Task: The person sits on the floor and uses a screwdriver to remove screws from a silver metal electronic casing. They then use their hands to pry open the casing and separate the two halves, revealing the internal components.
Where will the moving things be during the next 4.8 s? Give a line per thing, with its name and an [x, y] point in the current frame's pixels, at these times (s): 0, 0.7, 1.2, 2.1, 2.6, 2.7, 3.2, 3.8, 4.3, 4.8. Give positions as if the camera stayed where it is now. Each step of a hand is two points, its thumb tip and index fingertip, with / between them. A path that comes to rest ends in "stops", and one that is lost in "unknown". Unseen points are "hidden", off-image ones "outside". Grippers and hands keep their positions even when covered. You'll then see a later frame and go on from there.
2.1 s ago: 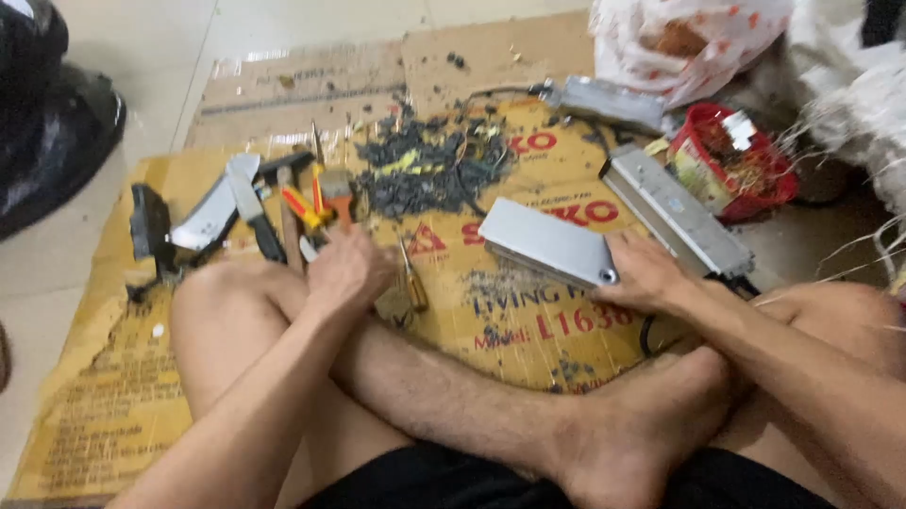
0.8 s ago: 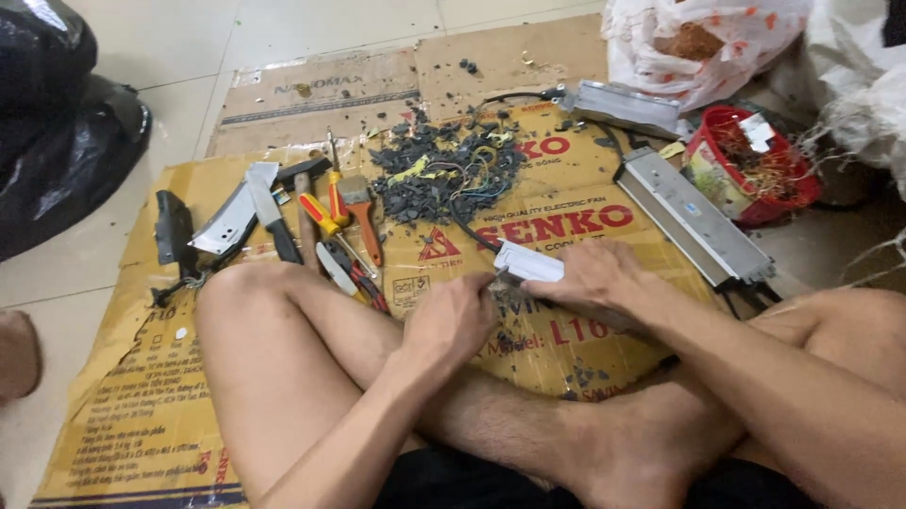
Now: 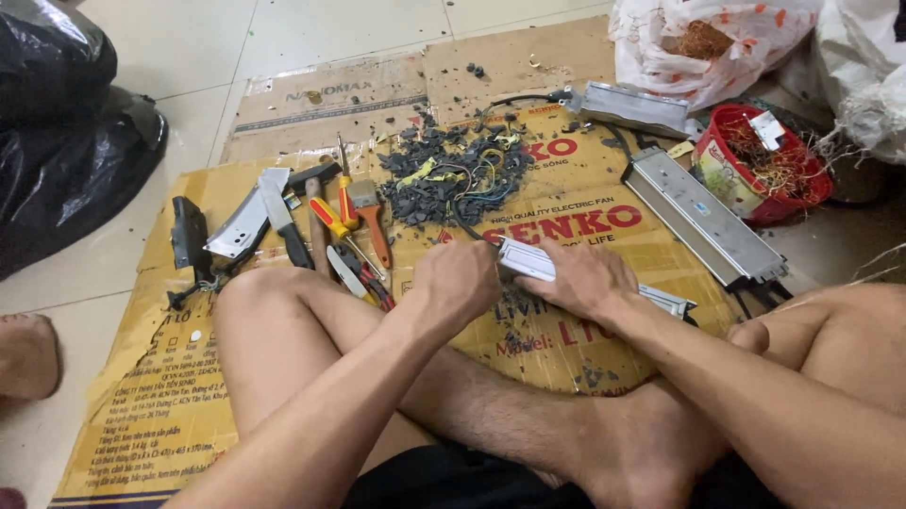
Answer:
wooden-handled screwdriver: [484, 264] [503, 244] [503, 246] [494, 250] [491, 250] [489, 248] [488, 258] [466, 308] stops
red and black pliers: [369, 280] [369, 280] [369, 280] [369, 280] [369, 280] [369, 280] [369, 280] [389, 301] [399, 296] [401, 297]
left hand: [484, 272]/[485, 271] [529, 268]/[505, 251] [517, 257]/[511, 249] [504, 250]/[507, 249] [496, 254]/[499, 283] [500, 251]/[480, 274] [487, 247]/[493, 277] [387, 260]/[371, 271] [393, 255]/[376, 252] [395, 259]/[379, 258]
right hand: [525, 278]/[548, 257] [531, 264]/[557, 249] [536, 259]/[560, 248] [526, 259]/[557, 250] [521, 259]/[555, 248] [522, 259]/[554, 248] [519, 261]/[551, 249] [531, 266]/[559, 253] stops

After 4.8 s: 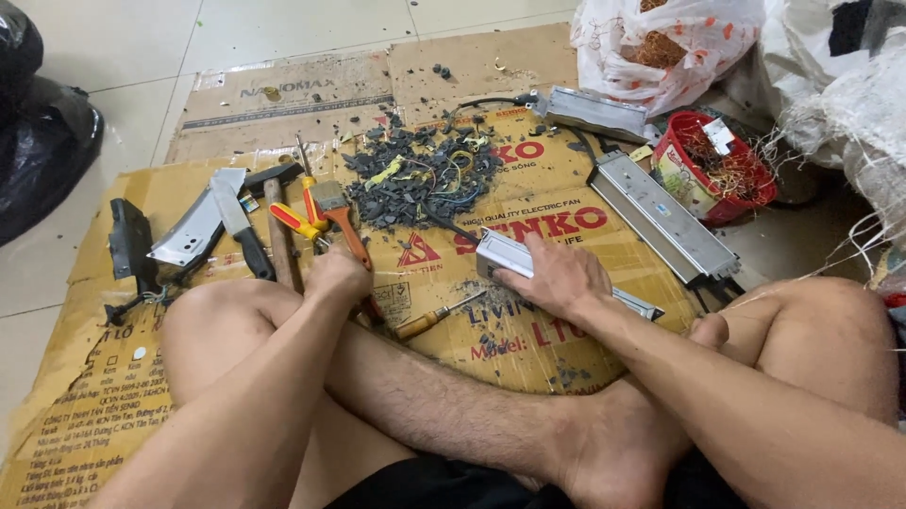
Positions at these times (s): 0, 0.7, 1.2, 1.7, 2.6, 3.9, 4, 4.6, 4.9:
wooden-handled screwdriver: [437, 314] [437, 314] [437, 314] [437, 314] [437, 314] [437, 314] [437, 314] [445, 316] [418, 295]
red and black pliers: [369, 305] [363, 294] [371, 251] [383, 189] [471, 254] [413, 260] [354, 289] [392, 281] [392, 281]
orange-handled paintbrush: [340, 218] [340, 218] [359, 215] [365, 223] stops
yellow and red screwdriver: [302, 226] [280, 215] [334, 244] stops
left hand: [362, 266]/[345, 265] [301, 236]/[288, 232] [354, 258]/[341, 273] [375, 232]/[362, 205] [446, 273]/[438, 261] [375, 265]/[376, 257] [414, 274]/[404, 269] [431, 302]/[430, 296] [410, 300]/[402, 303]
right hand: [505, 272]/[533, 258] [502, 271]/[532, 257] [501, 273]/[533, 258] [500, 271]/[534, 256] [508, 269]/[538, 259] [516, 305]/[537, 274] [508, 305]/[535, 281] [485, 268]/[521, 280] [501, 269]/[536, 267]

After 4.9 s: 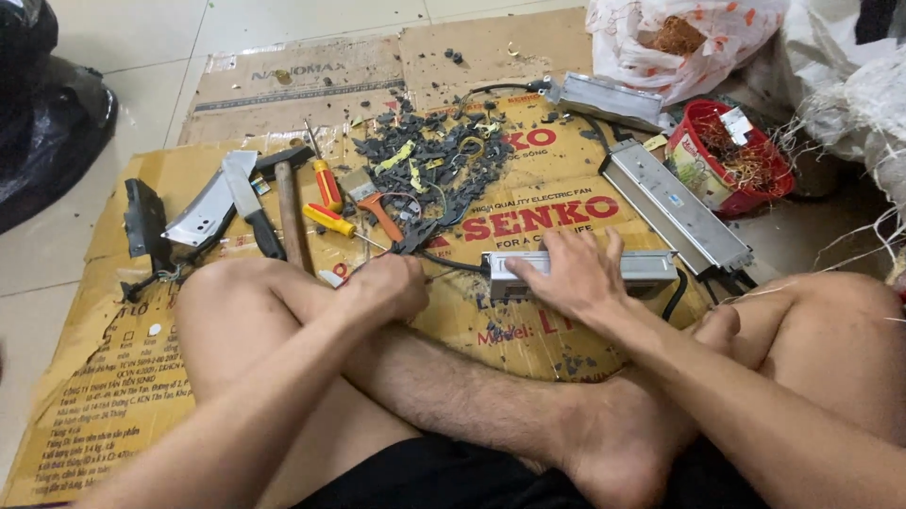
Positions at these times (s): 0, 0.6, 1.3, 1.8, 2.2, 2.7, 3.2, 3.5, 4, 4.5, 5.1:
wooden-handled screwdriver: [426, 280] [479, 280] [491, 279] [499, 279] [504, 273] [504, 268] [497, 274] [503, 271] [508, 269] [508, 263] [516, 264]
left hand: [418, 285]/[410, 289] [458, 284]/[444, 293] [489, 290]/[480, 296] [470, 287]/[465, 293] [474, 286]/[467, 294] [481, 285]/[477, 298] [482, 284]/[480, 298] [489, 277]/[498, 300] [494, 271]/[511, 295] [499, 262]/[512, 288] [522, 288]/[496, 298]
right hand: [509, 255]/[544, 254] [503, 290]/[536, 256] [514, 289]/[531, 257] [494, 292]/[539, 262] [498, 294]/[539, 264] [497, 288]/[540, 264] [494, 287]/[535, 262] [502, 285]/[535, 259] [505, 283]/[539, 257] [527, 263]/[532, 252] [537, 262]/[533, 253]

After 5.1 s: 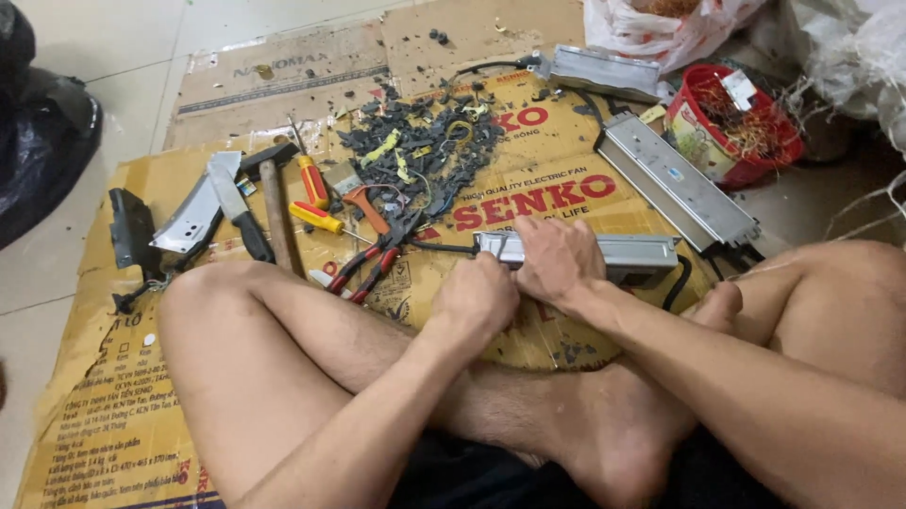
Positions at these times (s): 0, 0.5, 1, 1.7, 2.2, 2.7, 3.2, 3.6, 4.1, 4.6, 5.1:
silver metal electronic casing: [576, 254] [573, 253] [576, 253] [574, 252] [570, 251] [573, 250] [576, 253] [573, 247] [570, 248] [572, 245] [528, 248]
wooden-handled screwdriver: [498, 253] [498, 255] [505, 257] [506, 254] [508, 252] [515, 253] [521, 254] [521, 246] [522, 250] [524, 247] [475, 258]
left hand: [516, 276]/[491, 287] [511, 279]/[495, 297] [519, 269]/[517, 300] [524, 277]/[509, 302] [534, 276]/[507, 294] [530, 279]/[519, 304] [542, 281]/[533, 314] [536, 261]/[538, 277] [542, 248]/[528, 262] [538, 242]/[518, 256] [487, 271]/[477, 282]
right hand: [532, 249]/[528, 240] [522, 242]/[526, 241] [529, 252]/[530, 239] [526, 240]/[527, 236] [536, 268]/[534, 238] [537, 269]/[554, 241] [540, 268]/[554, 238] [539, 262]/[558, 238] [559, 254]/[552, 236] [559, 249]/[552, 231] [503, 266]/[528, 237]

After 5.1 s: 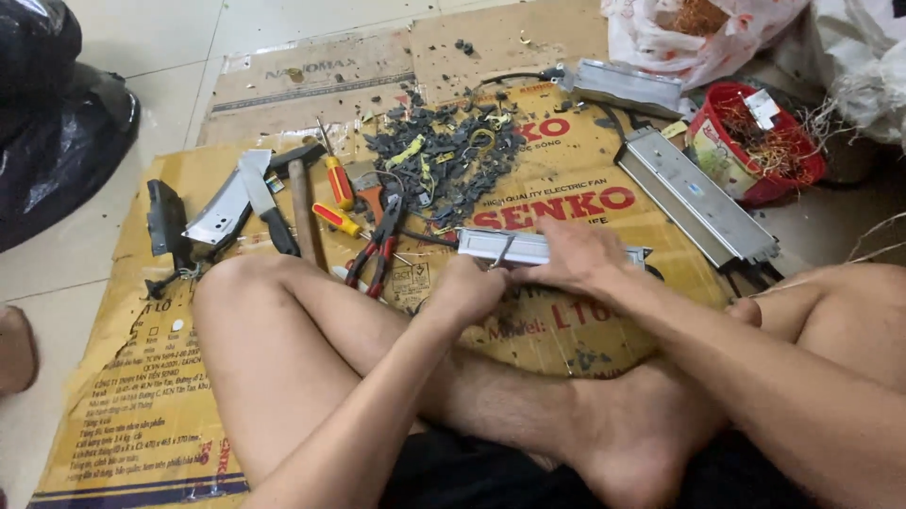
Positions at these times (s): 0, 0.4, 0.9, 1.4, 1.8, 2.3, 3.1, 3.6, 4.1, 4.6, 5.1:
wooden-handled screwdriver: [497, 262] [506, 256] [508, 253] [513, 250] [516, 253] [520, 253] [526, 259] [531, 253] [531, 255] [543, 250] [546, 250]
left hand: [509, 275]/[497, 285] [507, 266]/[498, 291] [522, 261]/[503, 295] [533, 257]/[523, 288] [522, 261]/[507, 289] [531, 264]/[521, 290] [525, 277]/[518, 300] [538, 279]/[522, 298] [542, 274]/[538, 308] [572, 266]/[551, 274] [555, 252]/[550, 268]
right hand: [524, 271]/[550, 244] [527, 275]/[559, 250] [527, 278]/[558, 250] [531, 275]/[558, 246] [536, 270]/[561, 248] [543, 273]/[563, 247] [549, 271]/[559, 246] [566, 261]/[562, 241] [567, 257]/[562, 242] [566, 254]/[564, 244] [569, 249]/[566, 244]

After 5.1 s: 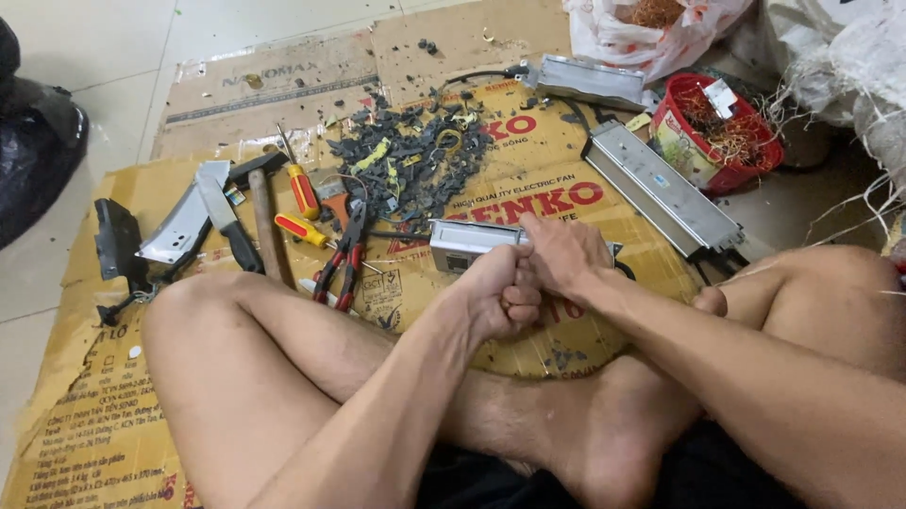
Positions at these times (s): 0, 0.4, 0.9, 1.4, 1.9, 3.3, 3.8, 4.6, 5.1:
wooden-handled screwdriver: [515, 247] [519, 249] [499, 261] [503, 251] [517, 248] [527, 250] [536, 246] stops
left hand: [524, 249]/[520, 265] [526, 256]/[515, 269] [495, 278]/[482, 285] [491, 266]/[482, 275] [526, 257]/[515, 287] [525, 258]/[534, 283] [540, 269]/[552, 278] [535, 261]/[525, 287] [548, 271]/[529, 293]
right hand: [540, 245]/[536, 239] [543, 252]/[536, 238] [528, 270]/[550, 243] [529, 270]/[552, 248] [537, 268]/[557, 243] [532, 265]/[558, 242] [543, 267]/[554, 238] [559, 271]/[577, 246] [557, 270]/[577, 248]

